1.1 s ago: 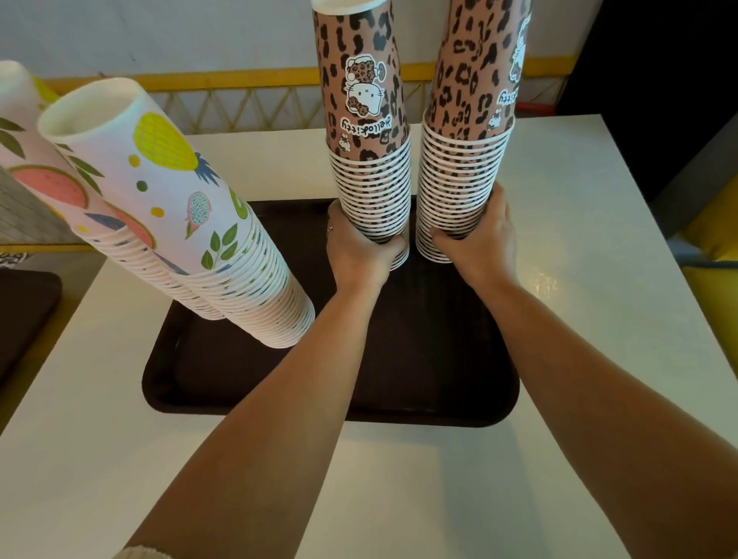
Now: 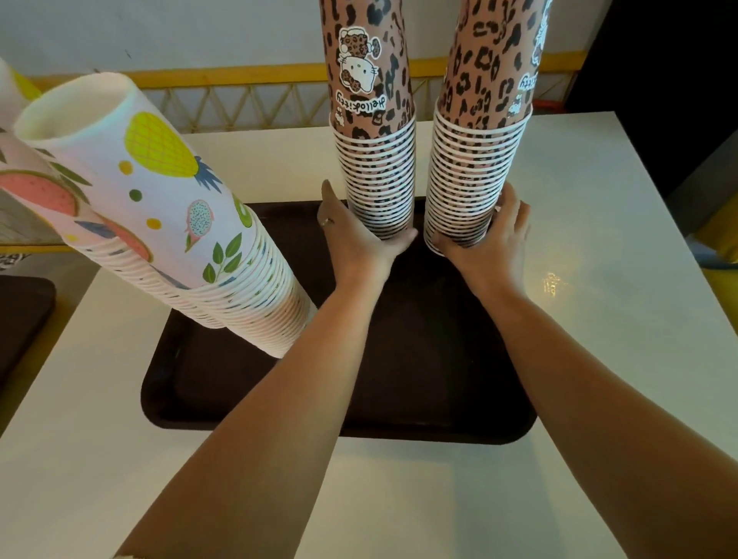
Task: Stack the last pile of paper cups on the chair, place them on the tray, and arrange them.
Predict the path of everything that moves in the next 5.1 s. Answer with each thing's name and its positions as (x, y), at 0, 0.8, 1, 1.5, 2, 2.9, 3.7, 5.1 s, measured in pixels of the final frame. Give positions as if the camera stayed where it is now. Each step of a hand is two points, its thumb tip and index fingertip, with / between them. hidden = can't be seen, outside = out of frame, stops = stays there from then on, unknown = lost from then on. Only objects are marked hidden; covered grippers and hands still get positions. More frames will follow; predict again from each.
leopard-print paper cup stack: (374, 124) (368, 131) (368, 131) (368, 131) (368, 131) (368, 131) (369, 148) (382, 136)
pink fruit-print paper cup stack: (76, 228) (76, 228) (93, 210) (151, 168) (171, 145) (158, 144) (166, 145) (166, 145)
pink fruit-print paper cup stack: (194, 231) (259, 234) (274, 225) (293, 176) (301, 149) (293, 144) (294, 144) (285, 136)
left hand: (415, 228)/(328, 179) (198, 321)/(103, 280) (215, 305)/(131, 255) (241, 269)/(195, 228) (245, 245)/(203, 207) (223, 241)/(183, 229) (315, 213)/(268, 179) (328, 247)/(266, 211)
right hand: (431, 233)/(500, 180) (229, 356)/(300, 277) (232, 333)/(305, 276) (257, 278)/(322, 234) (269, 247)/(327, 208) (285, 240)/(342, 201) (352, 233)/(424, 191) (362, 219)/(425, 185)

